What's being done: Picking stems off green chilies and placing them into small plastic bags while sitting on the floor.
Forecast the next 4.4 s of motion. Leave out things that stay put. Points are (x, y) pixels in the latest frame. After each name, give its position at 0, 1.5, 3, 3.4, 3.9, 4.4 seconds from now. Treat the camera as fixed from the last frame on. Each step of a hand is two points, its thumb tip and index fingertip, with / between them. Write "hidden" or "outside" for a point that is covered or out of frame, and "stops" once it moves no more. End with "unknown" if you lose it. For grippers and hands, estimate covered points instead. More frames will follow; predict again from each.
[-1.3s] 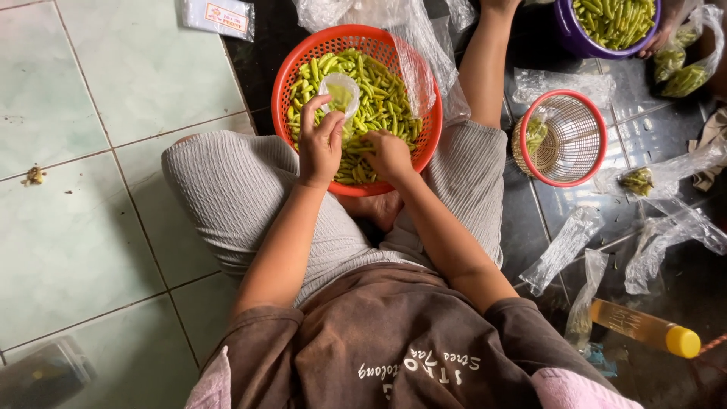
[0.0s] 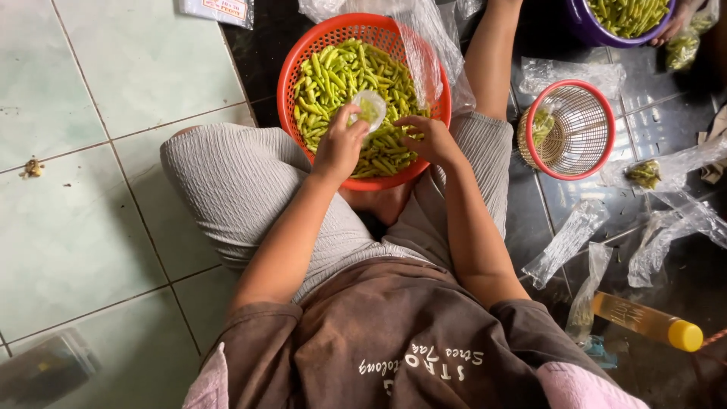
small clear plastic bag of green chilies: (367, 110) (375, 117) (378, 120) (378, 118) (375, 120) (364, 105)
left hand: (365, 132)/(364, 132) (371, 143)/(373, 143) (377, 143)/(378, 144) (378, 143)/(377, 144) (357, 135)/(368, 124) (356, 124)/(359, 123)
right hand: (405, 144)/(397, 125) (379, 134)/(384, 107) (398, 118)/(394, 97) (392, 117)/(381, 91) (382, 118)/(392, 100) (379, 157)/(384, 142)

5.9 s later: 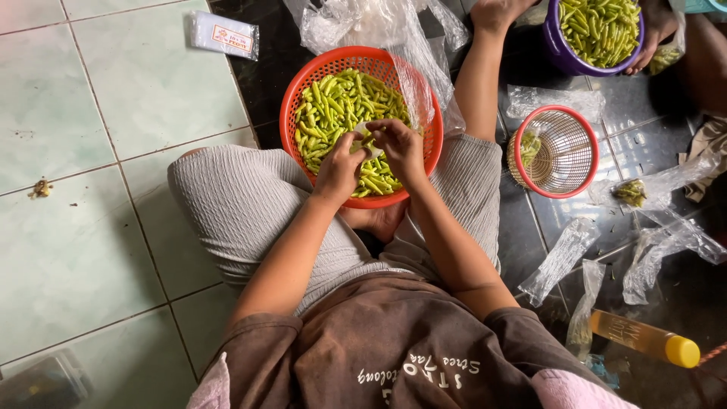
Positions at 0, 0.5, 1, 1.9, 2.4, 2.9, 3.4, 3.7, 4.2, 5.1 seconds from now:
small clear plastic bag of green chilies: (363, 139) (365, 136) (377, 144) (392, 150) (402, 171) (392, 169) (391, 172) (364, 161) (330, 135) (373, 162)
left hand: (358, 160)/(366, 156) (354, 153)/(362, 151) (371, 147)/(369, 146) (400, 164)/(394, 152) (393, 189)/(395, 191) (381, 175)/(374, 178) (374, 176)/(366, 172) (367, 172)/(347, 153) (340, 140)/(346, 156) (361, 166)/(371, 165)
right hand: (374, 131)/(371, 123) (373, 131)/(377, 120) (380, 147)/(395, 99) (383, 160)/(383, 160) (482, 111)/(476, 113) (413, 148)/(420, 133) (381, 179)/(385, 132) (392, 168)/(395, 164) (368, 174)/(366, 170) (368, 150)/(367, 146)

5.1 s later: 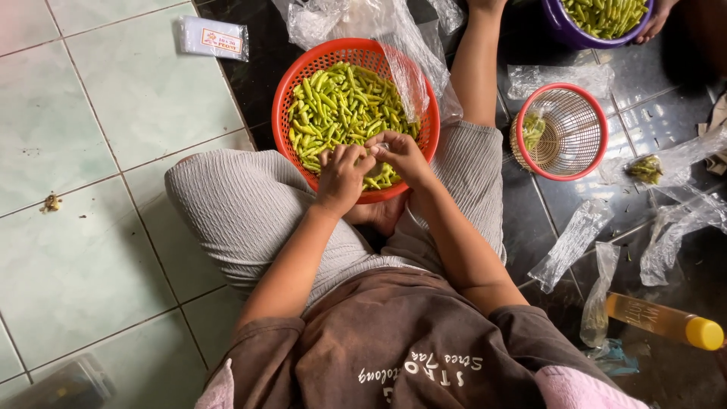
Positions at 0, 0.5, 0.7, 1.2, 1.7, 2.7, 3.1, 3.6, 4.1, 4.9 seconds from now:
small clear plastic bag of green chilies: (370, 162) (375, 169) (363, 167) (363, 163) (368, 163) (510, 96) (564, 133) stops
small clear plastic bag: (409, 81) (409, 81) (409, 81) (409, 81) (409, 81) (409, 81) (409, 81) (377, 121) (380, 117) (369, 153)
left hand: (360, 167)/(370, 165) (368, 164)/(372, 164) (360, 159)/(361, 159) (355, 158)/(354, 148) (357, 159)/(357, 152) (352, 152)/(353, 147) (358, 159)/(360, 156) (362, 156)/(362, 154) (355, 150)/(359, 151) (380, 174)/(378, 170)
right hand: (365, 150)/(364, 146) (361, 146)/(367, 153) (362, 150)/(363, 143) (360, 157)/(358, 142) (369, 156)/(373, 140) (530, 101)/(527, 102) (441, 140)/(428, 133) (378, 154)/(380, 137) (367, 161)/(365, 149) (383, 155)/(380, 140)

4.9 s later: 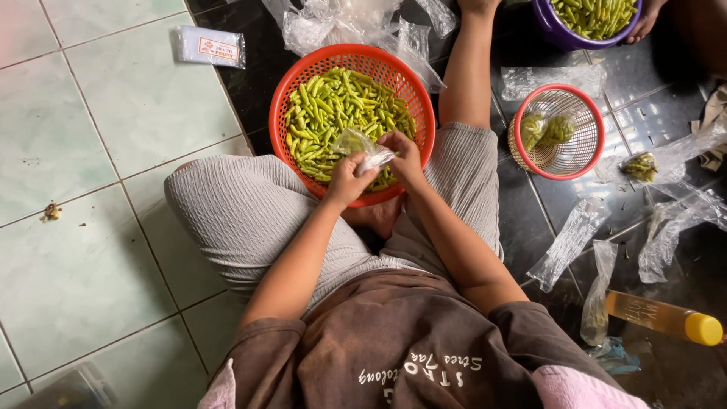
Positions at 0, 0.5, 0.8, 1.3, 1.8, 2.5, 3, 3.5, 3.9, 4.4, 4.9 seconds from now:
small clear plastic bag: (363, 151) (368, 153) (350, 151) (366, 152) (341, 139) (352, 144) (350, 143) (353, 144) (352, 142) (357, 147) (358, 148)
handful of green chilies: hidden hidden hidden hidden hidden hidden hidden hidden hidden (394, 147) (376, 146)
left hand: (376, 173)/(374, 169) (380, 167)/(369, 165) (348, 156)/(343, 154) (364, 169)/(359, 166) (347, 157)/(346, 157) (358, 153)/(356, 144) (354, 162)/(355, 159) (356, 162)/(359, 158) (361, 158)/(356, 141) (364, 162)/(362, 159) (364, 171)/(365, 171)
right hand: (379, 155)/(376, 139) (384, 155)/(381, 142) (369, 162)/(361, 161) (381, 161)/(370, 148) (372, 186)/(377, 176) (382, 142)/(380, 137) (382, 150)/(382, 141) (387, 143)/(392, 132) (380, 189)/(379, 162) (394, 155)/(393, 140) (371, 154)/(368, 138)

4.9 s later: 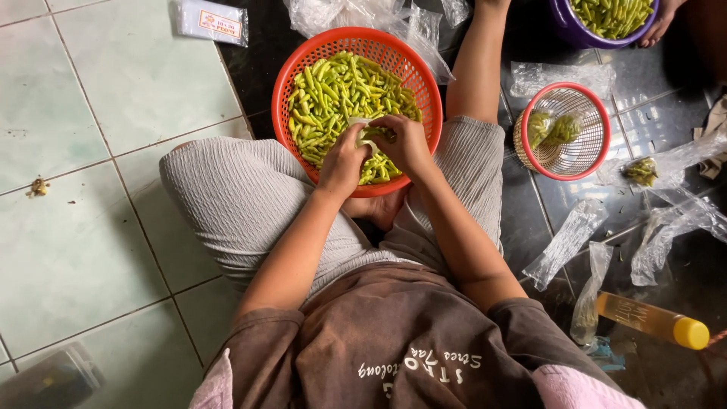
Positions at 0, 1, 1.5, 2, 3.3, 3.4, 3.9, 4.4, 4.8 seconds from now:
small clear plastic bag: (362, 133) (367, 133) (375, 133) (381, 133) (353, 120) (355, 117) (361, 132) (363, 133) (367, 139)
left hand: (364, 158)/(365, 158) (379, 151)/(373, 127) (376, 156)/(375, 154) (370, 156)/(372, 155) (355, 140)/(357, 139) (356, 137)/(357, 133) (359, 152)/(364, 147) (363, 156)/(371, 152) (367, 157)/(373, 158)
right hand: (372, 140)/(370, 124) (384, 132)/(381, 117) (395, 126)/(389, 112) (373, 138)/(386, 123) (367, 167)/(365, 154) (368, 167)/(366, 156) (394, 136)/(399, 125) (374, 141)/(378, 123) (375, 136)/(382, 127)

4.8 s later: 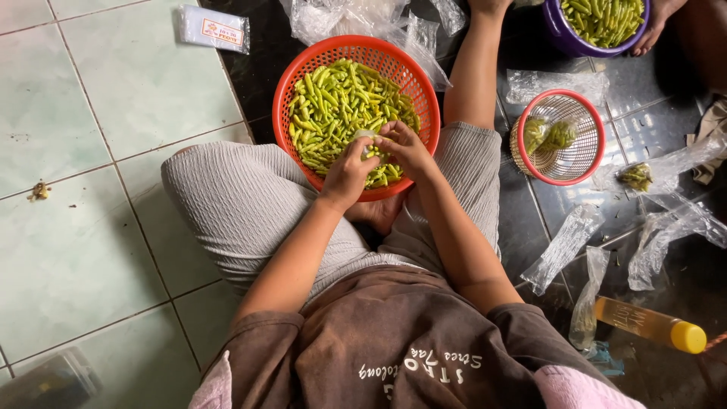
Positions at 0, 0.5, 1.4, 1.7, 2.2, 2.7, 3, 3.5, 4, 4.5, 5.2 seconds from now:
small clear plastic bag: (368, 142) (379, 141) (369, 149) (368, 139) (357, 131) (357, 133) (365, 138) (365, 134) (366, 137) (358, 130) (359, 131)
left hand: (368, 160)/(374, 162) (356, 155)/(375, 155) (359, 166)/(363, 167) (355, 155)/(363, 149) (349, 145)/(354, 139) (353, 146)/(356, 143) (359, 148)/(363, 147) (365, 156)/(368, 153) (361, 150)/(362, 147) (355, 147)/(353, 144) (352, 150)/(352, 148)
right hand: (375, 139)/(383, 131) (368, 142)/(377, 124) (377, 144)/(379, 134) (380, 132)/(387, 121) (370, 184)/(377, 154) (380, 180)/(376, 168) (398, 157)/(395, 143) (381, 152)/(369, 143) (382, 133)/(384, 126) (382, 159)/(383, 143) (378, 161)/(379, 148)

